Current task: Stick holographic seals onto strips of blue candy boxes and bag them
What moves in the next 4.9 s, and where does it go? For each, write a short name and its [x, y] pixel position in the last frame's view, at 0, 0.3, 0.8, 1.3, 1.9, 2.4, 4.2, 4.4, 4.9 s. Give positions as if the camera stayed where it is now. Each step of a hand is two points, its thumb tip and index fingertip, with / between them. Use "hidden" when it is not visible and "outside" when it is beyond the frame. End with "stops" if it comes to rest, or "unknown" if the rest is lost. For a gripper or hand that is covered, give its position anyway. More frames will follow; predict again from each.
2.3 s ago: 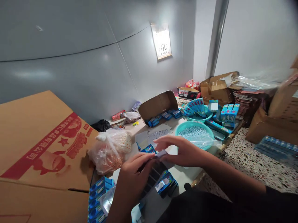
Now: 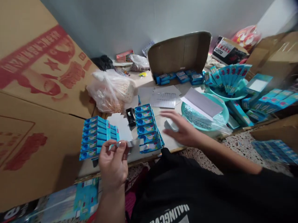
white sheet of holographic seals: [202, 103] [202, 103] [202, 103] [202, 103] [202, 103] [202, 103] [169, 75] [135, 84] [154, 86]
holographic seal sticker: [130, 144] [127, 145] [127, 142] [132, 137] [136, 139] [139, 138] [150, 126] stops
left hand: [125, 142]/[114, 143] [126, 141]/[117, 141] [127, 139]/[122, 140] [132, 137]/[128, 139] [136, 137]/[133, 139] [142, 139]/[138, 142] [131, 131]/[119, 130] [145, 120]/[134, 113] [158, 125]/[159, 115]
right hand: [167, 127]/[163, 114] [132, 147]/[132, 141] [131, 136]/[129, 132] [138, 137]/[139, 136] [146, 137]/[148, 139] [148, 136]/[148, 135] [178, 90]/[177, 92] [155, 98]/[155, 101] [157, 108]/[151, 100]

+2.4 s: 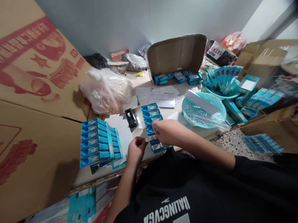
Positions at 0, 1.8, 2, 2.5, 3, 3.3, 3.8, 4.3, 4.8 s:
white sheet of holographic seals: [202, 103] [177, 74] [150, 81] [168, 83] [179, 101] [181, 105] [172, 108] [161, 105] [172, 107]
holographic seal sticker: [150, 138] [162, 130] stops
left hand: [150, 139]/[145, 142] [144, 131]/[129, 130] [159, 119]/[144, 112] [170, 123]/[171, 113] [160, 113]/[164, 88] [151, 121]/[156, 99] [135, 124]/[135, 116] [157, 117]/[157, 98] [160, 121]/[166, 105]
right hand: [157, 136]/[157, 134] [186, 88]/[184, 90] [171, 96]/[169, 99] [172, 106]/[163, 98] [180, 106]/[165, 104] [183, 106]/[169, 106] [187, 114]/[178, 111] [178, 110]/[174, 111] [175, 109]/[170, 111]

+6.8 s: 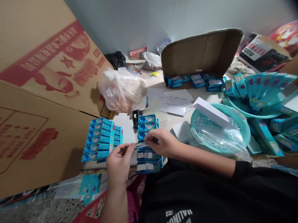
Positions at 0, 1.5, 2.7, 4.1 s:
white sheet of holographic seals: [211, 112] [204, 98] [156, 150] [143, 147]
left hand: [134, 143]/[131, 145] [126, 142]/[121, 133] [144, 150]/[145, 144] [159, 157]/[166, 154]
right hand: [148, 141]/[145, 143] [203, 109]/[196, 109] [175, 149]/[163, 143] [173, 137]/[167, 138]

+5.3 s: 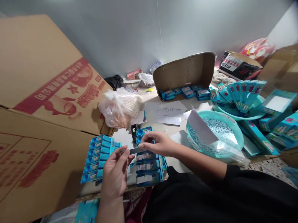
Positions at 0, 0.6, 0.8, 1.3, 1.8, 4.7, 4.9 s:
white sheet of holographic seals: [202, 128] [202, 128] [202, 128] [202, 128] [202, 128] [119, 163] [113, 157]
holographic seal sticker: [135, 151] [138, 147] [140, 147] [142, 147] [141, 148] hidden hidden
left hand: [130, 150]/[126, 147] [134, 145]/[132, 145] [135, 144]/[134, 145] [136, 145]/[135, 145] unknown
right hand: [138, 146]/[142, 148] [143, 143]/[143, 142] [143, 142]/[146, 143] [138, 148]/[145, 141] [138, 150]/[143, 141] [139, 175]/[133, 169] [138, 179]/[133, 172]

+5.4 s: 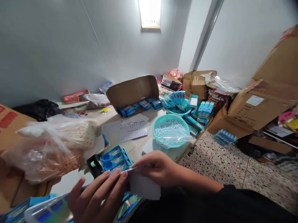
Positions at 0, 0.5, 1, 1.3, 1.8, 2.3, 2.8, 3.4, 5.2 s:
white sheet of holographic seals: [95, 189] [121, 153] [162, 129] [165, 129] [165, 129] [165, 129] [165, 129] [165, 129] outside
holographic seal sticker: hidden [137, 166] [109, 174] [106, 168] [106, 165] [108, 166] [109, 166] [110, 168] hidden
left hand: [118, 180]/[125, 174] [137, 178]/[139, 177] [103, 173]/[92, 184] [95, 172]/[85, 180] [95, 168]/[93, 171] [98, 169]/[99, 172] [97, 169]/[99, 172] [99, 170]/[99, 175] [72, 200]/[78, 195]
right hand: [136, 171]/[128, 172] [149, 135]/[144, 136] [167, 131]/[168, 125] [119, 155]/[113, 147] [109, 161]/[108, 161] [110, 161]/[104, 158] [112, 159]/[104, 151] [112, 160]/[106, 157] [109, 187]/[95, 158]

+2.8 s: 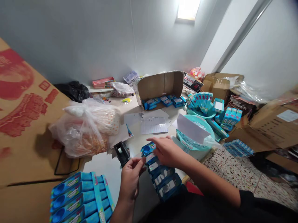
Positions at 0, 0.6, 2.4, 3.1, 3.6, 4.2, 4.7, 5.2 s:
white sheet of holographic seals: [192, 129] [192, 129] [123, 222] [151, 207] [140, 217] [191, 136] [200, 138] [200, 138]
holographic seal sticker: [149, 157] [149, 158] hidden hidden hidden [158, 159] stops
holographic seal sticker: hidden hidden hidden hidden hidden [143, 158] [143, 146] [143, 147]
left hand: [145, 158]/[141, 161] [144, 159]/[140, 162] [145, 186]/[140, 180] [166, 186]/[185, 176] [148, 191]/[160, 204] [140, 161]/[129, 161] [144, 149]/[133, 151] [137, 150]/[129, 154]
right hand: [155, 151]/[147, 141] [154, 152]/[148, 148] [186, 182]/[172, 152] [189, 171]/[170, 174] [188, 183]/[168, 190] [198, 134]/[198, 128] [146, 144]/[144, 141] [145, 142]/[141, 143]

